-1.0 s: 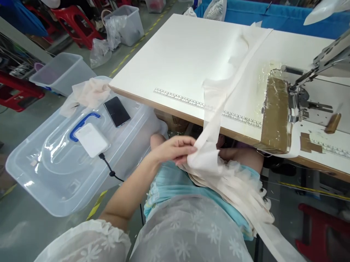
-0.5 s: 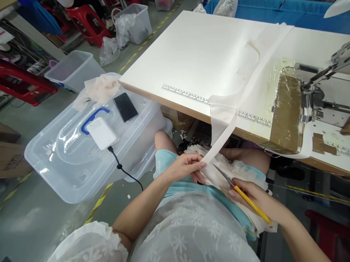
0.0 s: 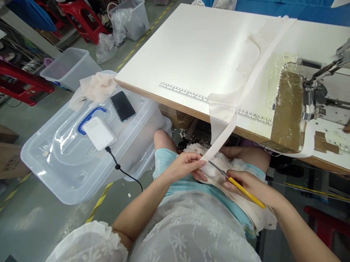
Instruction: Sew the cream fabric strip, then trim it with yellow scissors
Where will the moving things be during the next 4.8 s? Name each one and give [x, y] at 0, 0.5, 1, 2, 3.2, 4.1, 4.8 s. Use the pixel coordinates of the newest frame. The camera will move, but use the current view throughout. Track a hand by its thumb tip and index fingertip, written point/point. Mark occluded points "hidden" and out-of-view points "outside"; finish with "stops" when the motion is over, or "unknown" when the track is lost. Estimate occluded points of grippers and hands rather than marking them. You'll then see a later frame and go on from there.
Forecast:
yellow and red handled scissors: [234, 182] [232, 182] [229, 179] [251, 189] [236, 183] [234, 183] [241, 181]
long cream fabric strip: [240, 95] [239, 94] [240, 94] [203, 97] stops
left hand: [211, 161]/[205, 166] [211, 160]/[206, 167] [213, 161]/[205, 169] [191, 158]/[196, 156] [218, 159]/[209, 167] [220, 162]/[210, 170] [226, 156]/[224, 157]
right hand: [220, 185]/[234, 187] [218, 181]/[236, 185] [217, 177]/[235, 182] [235, 186]/[243, 191] [222, 186]/[236, 190] [220, 181]/[237, 186] [226, 173]/[232, 177]

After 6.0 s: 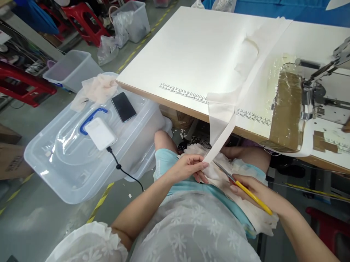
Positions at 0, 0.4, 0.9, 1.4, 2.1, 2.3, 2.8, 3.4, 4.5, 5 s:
yellow and red handled scissors: [241, 186] [234, 181] [231, 180] [234, 182] [252, 188] [245, 186] [237, 181] [232, 181] [251, 182] [265, 199]
long cream fabric strip: [238, 95] [238, 94] [239, 93] [242, 92] [201, 91] [200, 89] [200, 92] [198, 94] [202, 86] [202, 100]
left hand: [214, 163]/[208, 169] [213, 161]/[206, 168] [212, 162]/[206, 168] [203, 152]/[201, 145] [192, 159]/[196, 158] [214, 166]/[214, 167] [216, 160]/[209, 167] [215, 158]/[208, 165] [221, 127]/[218, 124] [204, 87]/[204, 96]
right hand: [225, 188]/[237, 192] [221, 181]/[237, 185] [221, 180]/[237, 183] [222, 180]/[239, 186] [237, 185]/[243, 190] [230, 186]/[238, 192] [223, 183]/[231, 187] [218, 181]/[234, 185] [230, 174]/[235, 177] unknown

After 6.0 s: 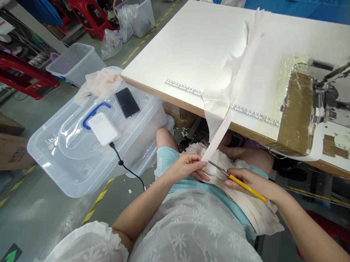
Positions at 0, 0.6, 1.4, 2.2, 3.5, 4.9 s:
yellow and red handled scissors: [234, 179] [232, 178] [234, 182] [254, 192] [237, 183] [262, 187]
long cream fabric strip: [230, 93] [230, 93] [234, 84] [192, 77] [195, 76] [202, 71]
left hand: [212, 162]/[207, 167] [211, 162]/[206, 168] [203, 146]/[201, 138] [216, 166]/[220, 166] [221, 160]/[212, 165] [232, 106]/[234, 105]
right hand: [222, 185]/[237, 186] [221, 177]/[240, 180] [223, 180]/[240, 185] [238, 190]/[249, 196] [223, 181]/[240, 187] [239, 178]/[241, 180]

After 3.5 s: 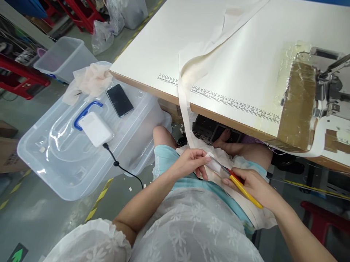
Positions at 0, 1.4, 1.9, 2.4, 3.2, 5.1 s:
yellow and red handled scissors: [236, 181] [261, 185] hidden hidden [231, 176] hidden
long cream fabric strip: [189, 69] [196, 63] [197, 94] [228, 85] [228, 93] [194, 77]
left hand: [219, 159]/[209, 164] [229, 101]/[232, 100] [216, 61]/[214, 69] [209, 164]/[203, 166] [209, 162]/[204, 166] [211, 159]/[207, 162]
right hand: [221, 180]/[239, 185] [237, 176]/[239, 179] unknown

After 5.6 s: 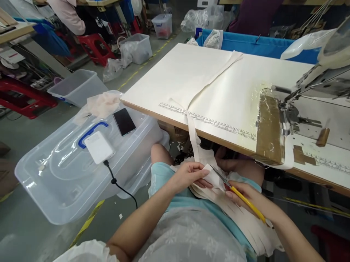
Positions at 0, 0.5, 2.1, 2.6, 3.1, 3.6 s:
yellow and red handled scissors: [235, 191] [230, 189] [263, 212] [273, 221] [284, 231] [226, 190]
long cream fabric strip: [189, 108] [188, 111] [195, 121] [205, 105] [220, 115] [219, 120]
left hand: [213, 171]/[209, 175] [210, 168]/[206, 175] [211, 87]/[216, 79] [210, 88]/[210, 99] [203, 174]/[199, 175] [201, 175]/[198, 180]
right hand: [222, 194]/[234, 200] [217, 192]/[232, 197] [241, 203]/[247, 209] unknown

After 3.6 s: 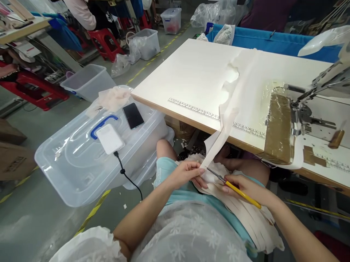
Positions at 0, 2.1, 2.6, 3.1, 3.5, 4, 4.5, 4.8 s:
yellow and red handled scissors: [231, 186] hidden hidden [243, 190] [247, 203] [236, 191] [233, 186] [232, 185]
long cream fabric strip: [229, 116] [203, 113] [185, 110] [185, 111] [192, 111] [191, 112] [195, 108] [194, 108]
left hand: [208, 169]/[204, 175] [174, 150]/[174, 153] [215, 174]/[214, 171] [219, 168]/[214, 170] [219, 178]/[213, 180] [215, 170]/[208, 176] [217, 165]/[211, 172] [215, 164]/[208, 171]

